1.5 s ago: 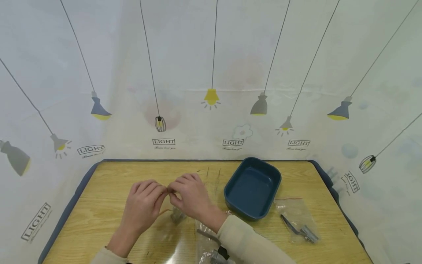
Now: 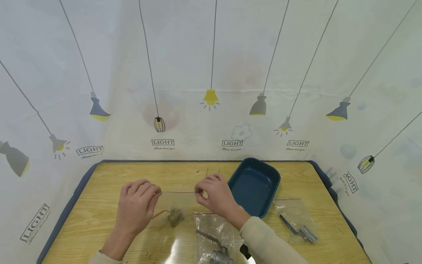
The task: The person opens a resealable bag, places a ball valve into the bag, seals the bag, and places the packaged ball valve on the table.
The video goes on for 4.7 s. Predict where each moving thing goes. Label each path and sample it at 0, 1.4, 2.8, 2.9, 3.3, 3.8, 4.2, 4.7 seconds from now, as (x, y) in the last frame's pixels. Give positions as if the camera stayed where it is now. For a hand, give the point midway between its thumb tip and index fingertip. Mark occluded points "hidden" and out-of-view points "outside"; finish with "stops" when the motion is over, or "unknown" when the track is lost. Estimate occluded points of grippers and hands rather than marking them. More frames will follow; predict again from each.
clear resealable bag with red-handled ball valve: (173, 208) (173, 209) (172, 210) (173, 212) (172, 217) (169, 223) (166, 229) (166, 226)
left hand: (163, 189) (165, 190) (157, 191) (157, 191) (154, 192) (152, 192) (145, 192) (142, 196)
right hand: (199, 189) (199, 191) (184, 206) (184, 208) (184, 212) (183, 218) (178, 224) (179, 222)

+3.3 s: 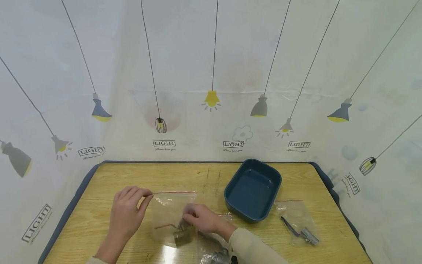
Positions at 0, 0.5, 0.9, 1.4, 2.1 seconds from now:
clear resealable bag with red-handled ball valve: (173, 218) (170, 224) (167, 230) stops
left hand: (155, 193) (153, 193) (146, 193) (144, 196) (143, 202)
right hand: (185, 213) (184, 219) (179, 225) (180, 223) (185, 213)

